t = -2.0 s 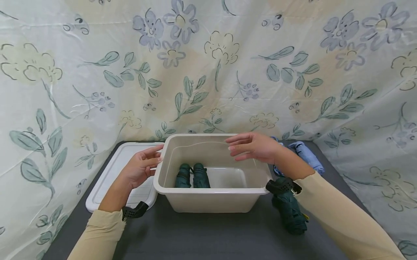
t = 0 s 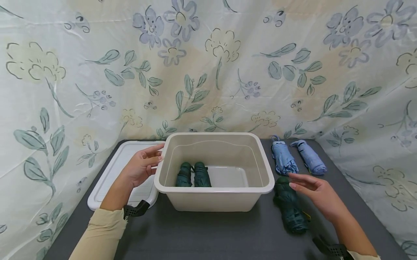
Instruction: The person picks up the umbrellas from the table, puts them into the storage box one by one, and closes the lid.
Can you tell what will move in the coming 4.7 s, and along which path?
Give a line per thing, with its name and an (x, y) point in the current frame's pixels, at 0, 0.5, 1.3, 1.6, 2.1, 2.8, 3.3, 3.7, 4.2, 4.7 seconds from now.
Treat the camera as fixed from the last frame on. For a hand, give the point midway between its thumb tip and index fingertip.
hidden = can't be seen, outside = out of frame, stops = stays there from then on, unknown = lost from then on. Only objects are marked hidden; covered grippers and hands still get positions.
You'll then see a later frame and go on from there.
right hand: (293, 180) (293, 190) (287, 197) (286, 198) (285, 198) (283, 199) (282, 199) (284, 200) (284, 199) (285, 195)

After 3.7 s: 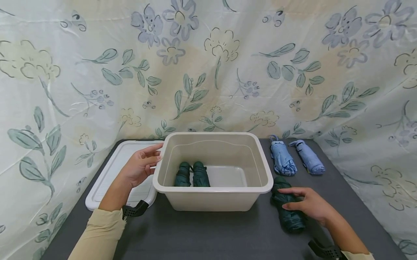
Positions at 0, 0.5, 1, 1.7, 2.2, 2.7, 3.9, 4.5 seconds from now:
dark green folded umbrella: (287, 205) (287, 205) (287, 200) (291, 189) (292, 181) (291, 173) (274, 158) (256, 158)
right hand: (283, 199) (283, 198) (284, 195) (288, 182) (291, 173) (291, 164) (275, 149) (254, 148)

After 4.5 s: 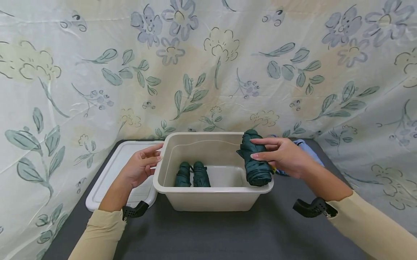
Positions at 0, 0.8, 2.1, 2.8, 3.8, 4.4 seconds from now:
dark green folded umbrella: (255, 157) (232, 153) (214, 165) (212, 171) (215, 179) (216, 176)
right hand: (254, 148) (229, 144) (208, 157) (205, 166) (209, 171) (212, 155)

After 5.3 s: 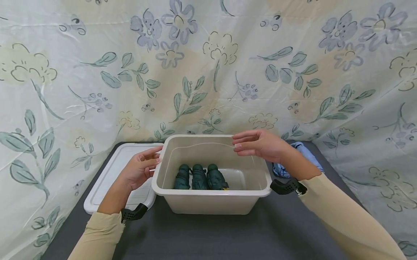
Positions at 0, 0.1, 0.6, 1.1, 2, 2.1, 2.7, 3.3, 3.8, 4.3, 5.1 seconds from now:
right hand: (237, 143) (240, 142) (258, 137) (280, 133) (306, 134) (306, 136) (310, 148) (309, 153) (308, 155) stops

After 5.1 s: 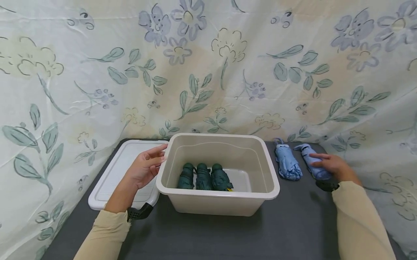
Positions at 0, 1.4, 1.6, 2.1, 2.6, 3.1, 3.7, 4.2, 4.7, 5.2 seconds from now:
lavender-blue folded umbrella: (315, 162) (315, 162) (315, 162) (315, 162) (315, 163) (314, 163) (314, 164) (313, 163) (310, 161) (307, 159)

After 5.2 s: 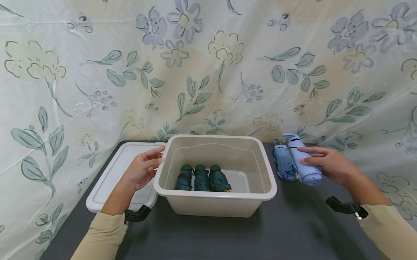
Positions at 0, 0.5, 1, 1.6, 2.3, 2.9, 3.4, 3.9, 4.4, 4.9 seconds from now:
lavender-blue folded umbrella: (304, 160) (295, 158) (284, 154) (264, 152) (242, 158) (237, 164) (235, 169) (233, 171) (231, 175) (229, 178)
right hand: (300, 154) (291, 151) (281, 147) (262, 144) (240, 150) (233, 158) (229, 162) (226, 163) (225, 170) (226, 171)

